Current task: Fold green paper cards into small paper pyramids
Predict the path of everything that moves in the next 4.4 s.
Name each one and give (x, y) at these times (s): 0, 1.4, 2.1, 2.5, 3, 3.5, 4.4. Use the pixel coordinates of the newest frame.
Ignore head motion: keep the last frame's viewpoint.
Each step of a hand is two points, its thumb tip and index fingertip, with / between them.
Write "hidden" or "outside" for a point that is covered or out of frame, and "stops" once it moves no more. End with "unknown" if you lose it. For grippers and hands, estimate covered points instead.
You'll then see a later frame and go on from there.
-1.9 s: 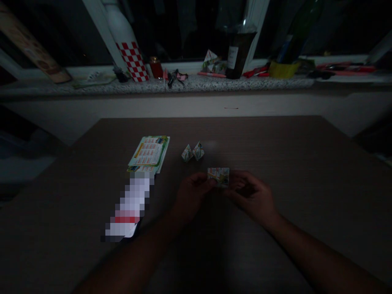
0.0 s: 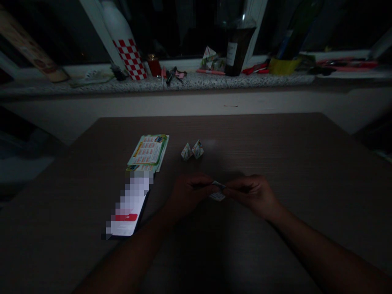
small folded printed paper card: (217, 191) (226, 200) (224, 202) (224, 200) (227, 190) (223, 195) (221, 185)
left hand: (218, 189)/(218, 188) (221, 192)/(222, 194) (222, 194)/(223, 197) (218, 187)/(221, 190) (220, 193)/(222, 192) (221, 190)/(223, 192) (220, 185)/(217, 190)
right hand: (224, 192)/(222, 191) (226, 192)/(228, 191) (227, 193)/(227, 193) (225, 189)/(225, 188) (229, 181)/(223, 181) (225, 192)/(223, 192) (225, 187)/(223, 182)

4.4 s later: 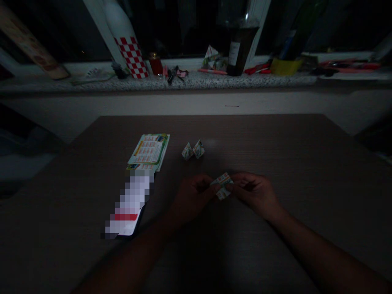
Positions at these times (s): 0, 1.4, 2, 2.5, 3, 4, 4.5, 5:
left hand: (221, 186)/(218, 190) (220, 187)/(216, 192) (221, 188)/(218, 194) (216, 189)/(216, 174) (215, 185)/(218, 182) (218, 190)/(221, 188) (216, 187)/(219, 183) (219, 185)/(219, 185)
right hand: (227, 188)/(224, 182) (228, 186)/(227, 189) (227, 185)/(227, 184) (233, 181)/(227, 178) (235, 187)/(230, 178) (228, 192)/(225, 187) (231, 186)/(228, 183) (232, 183)/(231, 185)

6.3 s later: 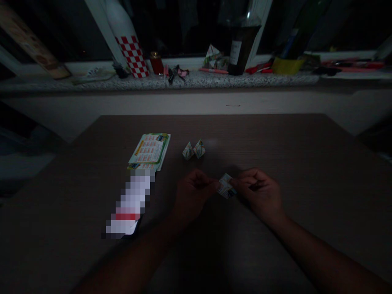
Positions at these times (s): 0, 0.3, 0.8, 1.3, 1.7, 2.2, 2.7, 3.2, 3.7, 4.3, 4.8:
left hand: (221, 185)/(208, 185) (223, 187)/(218, 182) (220, 183)/(222, 186) (222, 183)/(224, 187) (222, 181)/(223, 186) (222, 183)/(223, 186) (224, 185)/(226, 185) (228, 190)/(226, 193) (225, 190)/(224, 193) (223, 185)/(223, 189) (224, 194)/(226, 195)
right hand: (231, 181)/(238, 181) (230, 184)/(237, 184) (223, 194)/(223, 191) (223, 191)/(228, 200) (227, 187)/(227, 201) (231, 186)/(235, 201) (226, 191)/(228, 200) (228, 187)/(232, 197) (229, 185)/(232, 195) (243, 179)/(228, 174) (230, 187)/(226, 184)

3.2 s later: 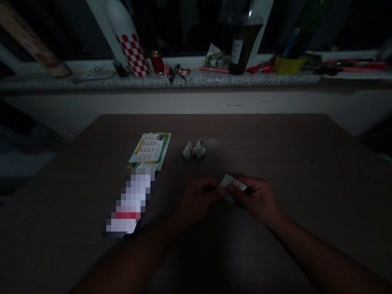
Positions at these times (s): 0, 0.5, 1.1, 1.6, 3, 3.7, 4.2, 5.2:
small folded printed paper card: (232, 187) (233, 185) (229, 186) (225, 188) (224, 178) (223, 187) (223, 189) (227, 190)
left hand: (228, 190)/(226, 192) (226, 189)/(225, 192) (223, 184)/(223, 188) (224, 193)/(226, 195) (219, 182)/(219, 185) (222, 185)/(219, 182) (219, 180)/(221, 187) (222, 182)/(222, 190)
right hand: (229, 187)/(232, 197) (230, 185)/(232, 194) (243, 178)/(228, 174) (230, 187)/(226, 183) (232, 179)/(238, 186) (228, 185)/(236, 192) (223, 194)/(229, 202) (233, 185)/(236, 209)

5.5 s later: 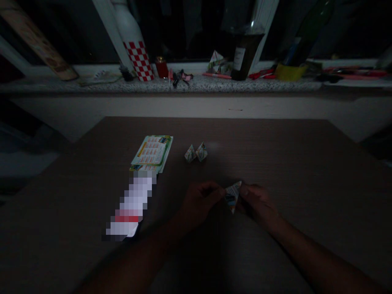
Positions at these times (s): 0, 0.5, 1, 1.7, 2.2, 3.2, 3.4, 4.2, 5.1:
small folded printed paper card: (233, 195) (230, 191) (226, 186) (228, 193) (232, 197) (235, 204) (235, 205) (226, 204) (231, 205)
left hand: (225, 190)/(225, 199) (224, 188)/(224, 196) (221, 184)/(220, 193) (223, 186)/(222, 193) (225, 190)/(224, 198) (228, 197)/(225, 207) (227, 197)/(224, 208) (220, 189)/(216, 204) (228, 193)/(234, 216)
right hand: (239, 189)/(240, 210) (231, 200)/(241, 220) (226, 201)/(241, 216) (233, 194)/(226, 200) (230, 197)/(230, 200) (233, 202)/(231, 210) (230, 204)/(230, 211) (231, 204)/(222, 193) (225, 203)/(228, 203)

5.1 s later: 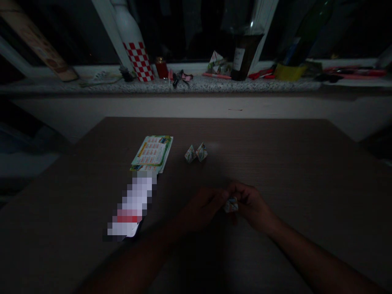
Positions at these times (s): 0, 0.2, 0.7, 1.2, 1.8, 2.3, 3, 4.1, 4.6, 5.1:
small folded printed paper card: (231, 205) (232, 207) (232, 210) (226, 201) (226, 196) (228, 197) (230, 200) (230, 211) (233, 217) (233, 209)
left hand: (228, 193)/(234, 216) (229, 194)/(236, 220) (232, 198)/(240, 225) (224, 188)/(225, 213) (222, 188)/(226, 210) (226, 194)/(230, 211) (229, 201)/(221, 218) (228, 201)/(225, 213) (231, 205)/(225, 217) (230, 198)/(220, 213)
right hand: (225, 203)/(228, 203) (225, 204)/(229, 203) (226, 205)/(230, 205) (229, 209)/(227, 202) (228, 203)/(225, 208) (233, 195)/(232, 210) (235, 194)/(235, 210) (230, 205)/(233, 212) (231, 206)/(237, 216) (232, 197)/(237, 211)

